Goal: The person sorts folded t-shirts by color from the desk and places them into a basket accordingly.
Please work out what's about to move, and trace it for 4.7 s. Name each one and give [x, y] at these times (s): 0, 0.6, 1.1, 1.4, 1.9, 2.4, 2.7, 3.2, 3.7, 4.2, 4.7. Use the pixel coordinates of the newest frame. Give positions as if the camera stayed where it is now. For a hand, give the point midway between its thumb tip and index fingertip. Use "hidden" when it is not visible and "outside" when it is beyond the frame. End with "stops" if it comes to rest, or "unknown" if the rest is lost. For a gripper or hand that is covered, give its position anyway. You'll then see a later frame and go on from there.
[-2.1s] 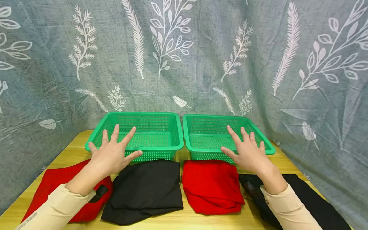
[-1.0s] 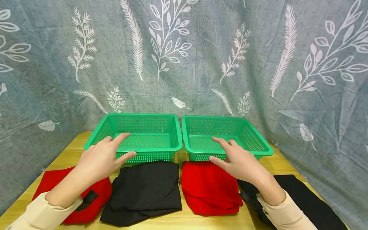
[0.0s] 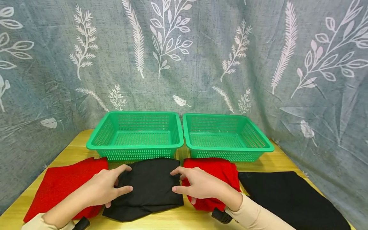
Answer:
folded black t-shirt: [147, 188] [147, 188] [147, 188] [147, 188] [146, 190] [146, 191] [146, 191] [146, 188] [146, 179] [146, 170] [144, 151]
left hand: [139, 179] [139, 182] [139, 180] [141, 179] [143, 180] [143, 180] [142, 180] [142, 176] [140, 169] [138, 160] [136, 143]
right hand: [176, 181] [171, 187] [169, 183] [167, 180] [167, 182] [165, 183] [165, 182] [167, 178] [169, 170] [171, 161] [169, 145]

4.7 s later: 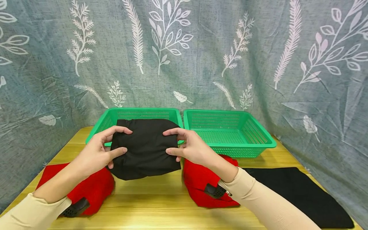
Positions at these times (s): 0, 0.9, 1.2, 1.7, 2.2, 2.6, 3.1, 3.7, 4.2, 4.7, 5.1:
folded black t-shirt: [145, 148] [140, 124] [140, 123] [140, 123] [140, 126] [140, 129] [141, 133] stops
left hand: [136, 140] [135, 118] [135, 117] [135, 116] [135, 121] [136, 125] [131, 128] [135, 128] [139, 126] [150, 126] [162, 130]
right hand: [170, 142] [164, 120] [162, 119] [162, 119] [161, 123] [162, 126] [168, 124] [167, 125] [170, 126] [176, 124] [182, 125]

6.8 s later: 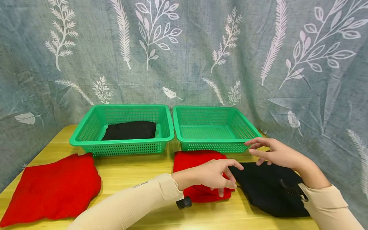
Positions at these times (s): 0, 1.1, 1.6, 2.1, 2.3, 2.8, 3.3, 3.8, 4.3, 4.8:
folded black t-shirt with small print: [274, 188] [274, 188] [274, 188] [274, 188] [274, 188] [274, 188] [279, 192] [279, 192] [282, 192] [287, 190]
left hand: [242, 176] [256, 191] [255, 190] [254, 189] [255, 186] [255, 187] [257, 188] [259, 188] [262, 188] [264, 186]
right hand: [249, 147] [292, 173] [294, 178] [297, 179] unknown

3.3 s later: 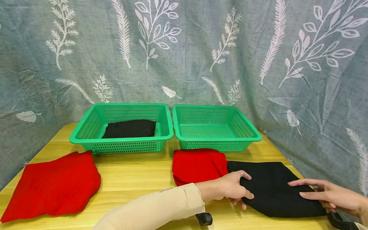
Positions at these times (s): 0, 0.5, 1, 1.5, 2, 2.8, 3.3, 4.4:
folded black t-shirt with small print: [274, 188] [275, 188] [277, 189] [282, 186] [279, 174] [248, 154] [227, 148] [194, 138]
left hand: [255, 187] [257, 186] [260, 187] [262, 184] [256, 173] [226, 158] [208, 151] [177, 140]
right hand: [296, 185] [295, 185] [298, 186] [301, 182] [299, 171] [272, 153] [252, 147] [220, 139]

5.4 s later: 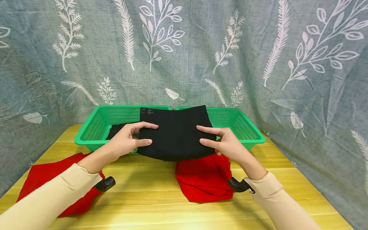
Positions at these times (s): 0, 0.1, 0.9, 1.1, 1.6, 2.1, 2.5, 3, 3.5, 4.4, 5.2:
folded black t-shirt with small print: [175, 134] [174, 133] [162, 127] [159, 126] [152, 122] [145, 120] [142, 118] [136, 112] [132, 111] [131, 116] [129, 120]
left hand: [161, 133] [159, 133] [147, 126] [145, 124] [139, 121] [133, 118] [128, 117] [123, 112] [120, 111] [119, 115] [119, 119]
right hand: [202, 133] [200, 133] [188, 126] [185, 125] [180, 121] [174, 117] [170, 115] [164, 111] [160, 111] [157, 115] [154, 119]

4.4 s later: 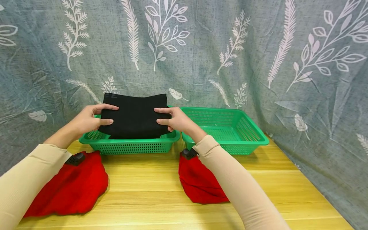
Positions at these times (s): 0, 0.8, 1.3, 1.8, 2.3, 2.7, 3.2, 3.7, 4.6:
folded black t-shirt with small print: [135, 116] [134, 119] [134, 120] [134, 127] stops
left hand: [123, 114] [123, 118] [124, 119] [120, 117] [120, 117] [118, 119] [116, 121] [110, 127] [83, 142]
right hand: [161, 115] [158, 119] [157, 120] [161, 118] [161, 119] [157, 121] [150, 124] [143, 130] [126, 148]

